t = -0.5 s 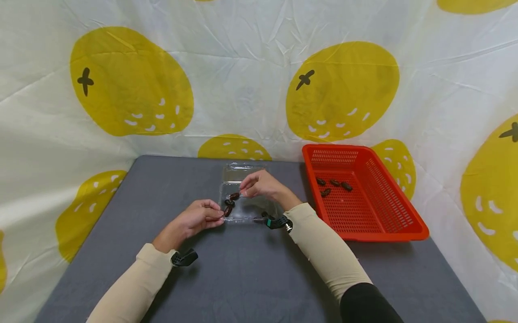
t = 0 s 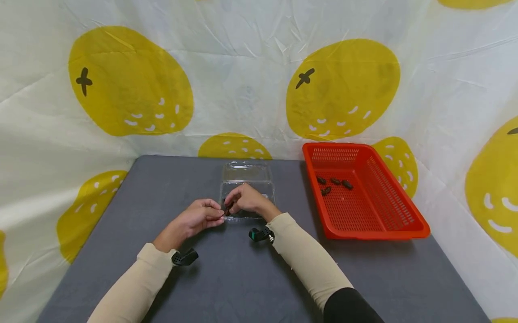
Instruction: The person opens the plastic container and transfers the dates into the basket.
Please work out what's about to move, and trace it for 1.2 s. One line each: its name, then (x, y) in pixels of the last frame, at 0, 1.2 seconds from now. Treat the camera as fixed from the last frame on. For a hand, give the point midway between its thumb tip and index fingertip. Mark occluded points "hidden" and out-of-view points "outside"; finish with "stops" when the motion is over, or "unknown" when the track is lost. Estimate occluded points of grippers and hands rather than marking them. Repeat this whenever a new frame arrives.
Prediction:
dark brown date: (227, 212) (240, 201)
right hand: (232, 211) (245, 204)

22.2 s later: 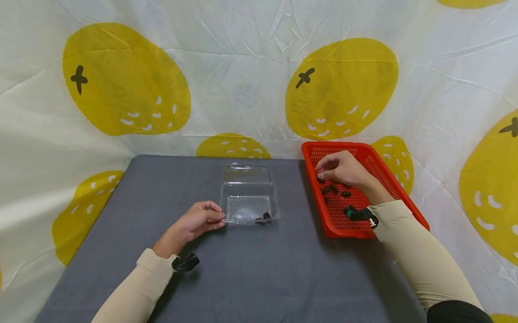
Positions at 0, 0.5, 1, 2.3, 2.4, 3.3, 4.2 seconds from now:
dark brown date: (261, 220) (261, 220) (261, 220) (254, 218) (256, 217) (302, 192) (335, 191)
right hand: (323, 174) (283, 193) (263, 215) (258, 215) (259, 213) (304, 190) (336, 187)

